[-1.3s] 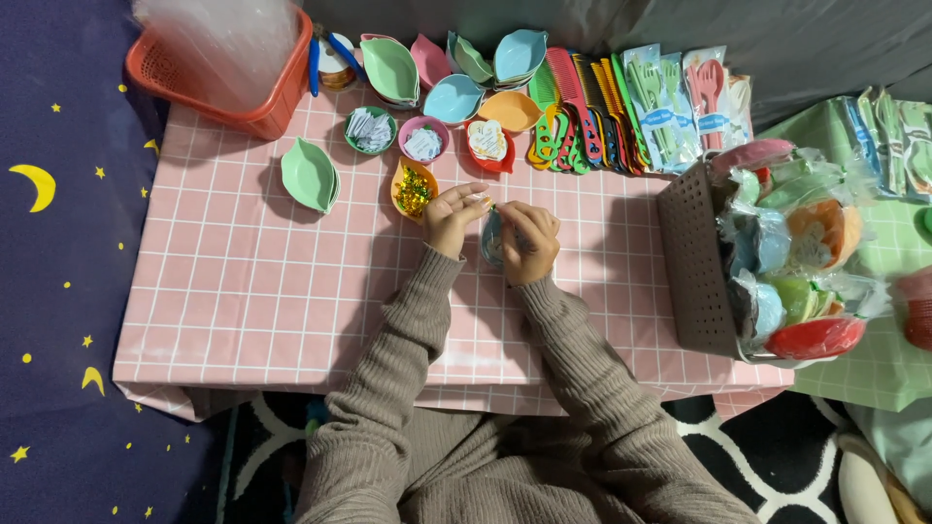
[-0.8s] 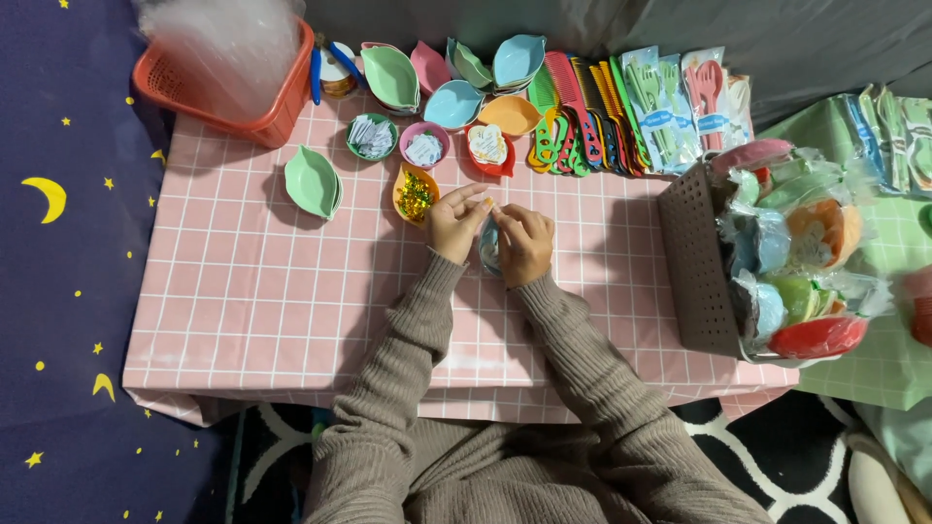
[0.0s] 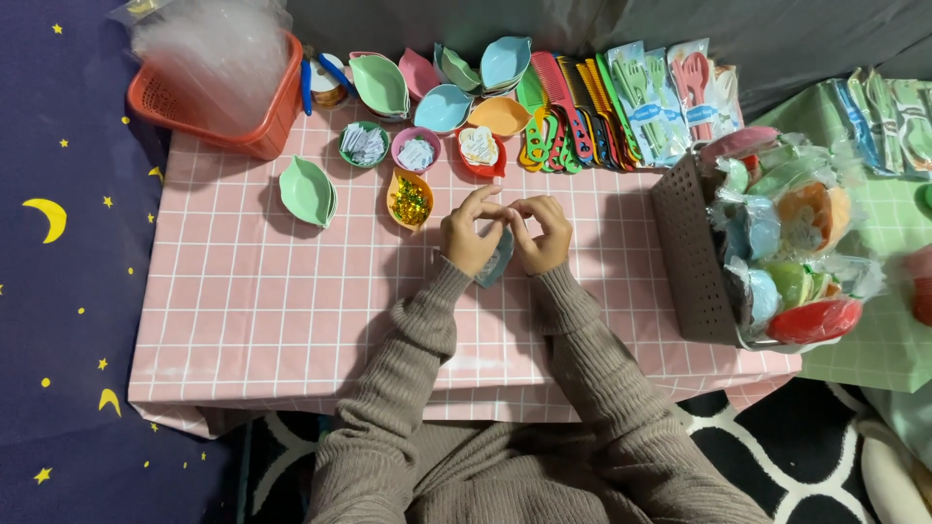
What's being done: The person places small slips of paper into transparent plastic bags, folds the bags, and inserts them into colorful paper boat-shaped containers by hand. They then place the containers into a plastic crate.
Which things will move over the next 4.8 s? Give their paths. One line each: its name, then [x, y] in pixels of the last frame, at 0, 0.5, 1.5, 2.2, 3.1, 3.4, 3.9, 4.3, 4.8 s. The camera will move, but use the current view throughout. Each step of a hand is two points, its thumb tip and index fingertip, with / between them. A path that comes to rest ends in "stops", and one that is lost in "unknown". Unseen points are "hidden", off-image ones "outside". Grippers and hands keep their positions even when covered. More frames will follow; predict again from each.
left hand: [502, 222]/[503, 189] [514, 227]/[508, 200] [510, 219]/[506, 201] [515, 212]/[505, 198] [508, 232]/[507, 208] [501, 220]/[490, 198] [505, 225]/[497, 202] [515, 242]/[500, 203] [517, 285]/[495, 215]
right hand: [505, 207]/[508, 209] [528, 204]/[523, 211] [510, 205]/[512, 207] [514, 198]/[517, 202] [508, 207]/[511, 209] [511, 209]/[523, 173] [510, 213]/[541, 189] [529, 201]/[549, 185] [522, 206]/[538, 184]

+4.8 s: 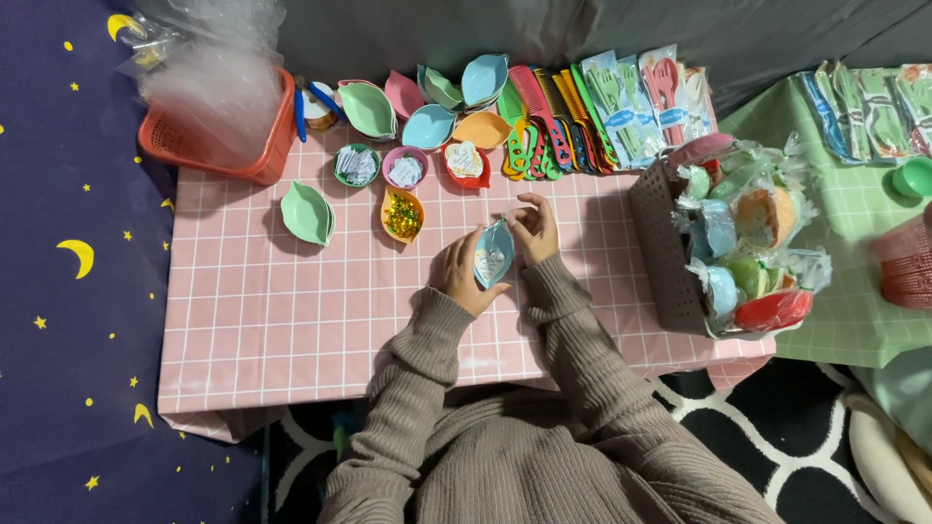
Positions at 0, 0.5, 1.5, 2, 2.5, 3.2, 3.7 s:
blue leaf-shaped dish in clear plastic bag: [494, 253] [493, 253] [498, 256] [517, 262] [736, 282] [723, 237] [710, 232]
left hand: [507, 291]/[481, 229] [507, 293]/[482, 230] [497, 287]/[480, 232] [498, 290]/[488, 238] [497, 282]/[488, 251] [493, 278]/[489, 258] [490, 279]/[483, 257]
right hand: [508, 217]/[522, 195] [501, 217]/[525, 192] [514, 241]/[525, 227] [537, 255]/[537, 234] [779, 308]/[800, 291] [765, 240]/[757, 217] [729, 257]/[744, 222]

